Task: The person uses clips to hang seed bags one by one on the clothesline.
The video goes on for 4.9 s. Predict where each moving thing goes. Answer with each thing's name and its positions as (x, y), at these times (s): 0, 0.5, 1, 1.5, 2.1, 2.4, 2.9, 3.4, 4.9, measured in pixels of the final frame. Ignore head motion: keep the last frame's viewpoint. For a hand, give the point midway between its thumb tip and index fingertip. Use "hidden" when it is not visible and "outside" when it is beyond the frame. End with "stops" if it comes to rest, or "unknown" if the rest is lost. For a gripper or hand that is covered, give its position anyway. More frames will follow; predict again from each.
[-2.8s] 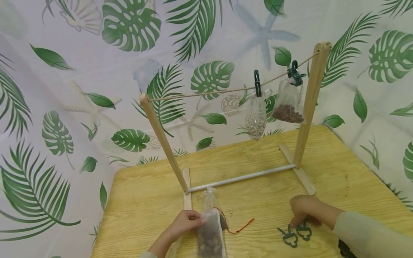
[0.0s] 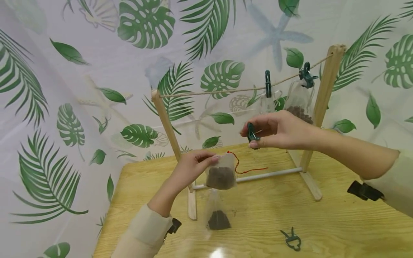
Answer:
seed bag with red drawstring: (221, 172) (227, 147) (233, 129) (234, 121) (234, 119) (235, 122) stops
dark green clip: (252, 134) (243, 103) (245, 81) (237, 87) (233, 88) (236, 93) (238, 99) stops
left hand: (225, 157) (229, 129) (234, 111) (235, 104) (234, 100) (236, 105) (233, 117) (227, 155) (214, 196)
right hand: (250, 139) (240, 110) (240, 85) (234, 89) (232, 95) (234, 92) (243, 102) (247, 138) (288, 206)

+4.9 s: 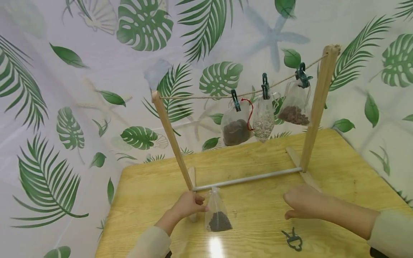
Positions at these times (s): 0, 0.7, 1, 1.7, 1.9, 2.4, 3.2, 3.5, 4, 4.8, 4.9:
black seed bag with white drawstring: (218, 214) (219, 214) (218, 214) (218, 214) (218, 213) (218, 213) (218, 211) (216, 206) (215, 192) (204, 167) (203, 165)
dark green clip: (294, 240) (294, 240) (293, 242) (296, 241) (296, 241) (286, 231) (261, 208) (250, 195) (235, 178) (217, 159) (215, 156)
left hand: (214, 197) (219, 196) (220, 198) (223, 199) (223, 198) (223, 196) (225, 194) (224, 193) (221, 182) (213, 160) (212, 157)
right hand: (288, 206) (288, 220) (288, 223) (288, 226) (288, 226) (280, 219) (263, 209) (254, 199) (240, 183) (225, 166) (223, 161)

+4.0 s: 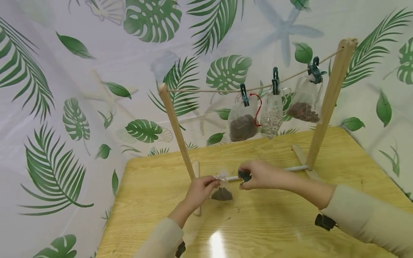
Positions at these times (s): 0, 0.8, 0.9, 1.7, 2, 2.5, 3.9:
black seed bag with white drawstring: (222, 188) (214, 163) (213, 161) (212, 138) (211, 124) (212, 121) (209, 121)
dark green clip: (245, 176) (229, 156) (228, 152) (208, 109) (208, 80) (210, 77) (205, 86)
left hand: (225, 178) (218, 156) (217, 153) (213, 124) (211, 110) (213, 107) (211, 105)
right hand: (245, 180) (232, 162) (229, 158) (211, 118) (209, 93) (209, 76) (210, 93)

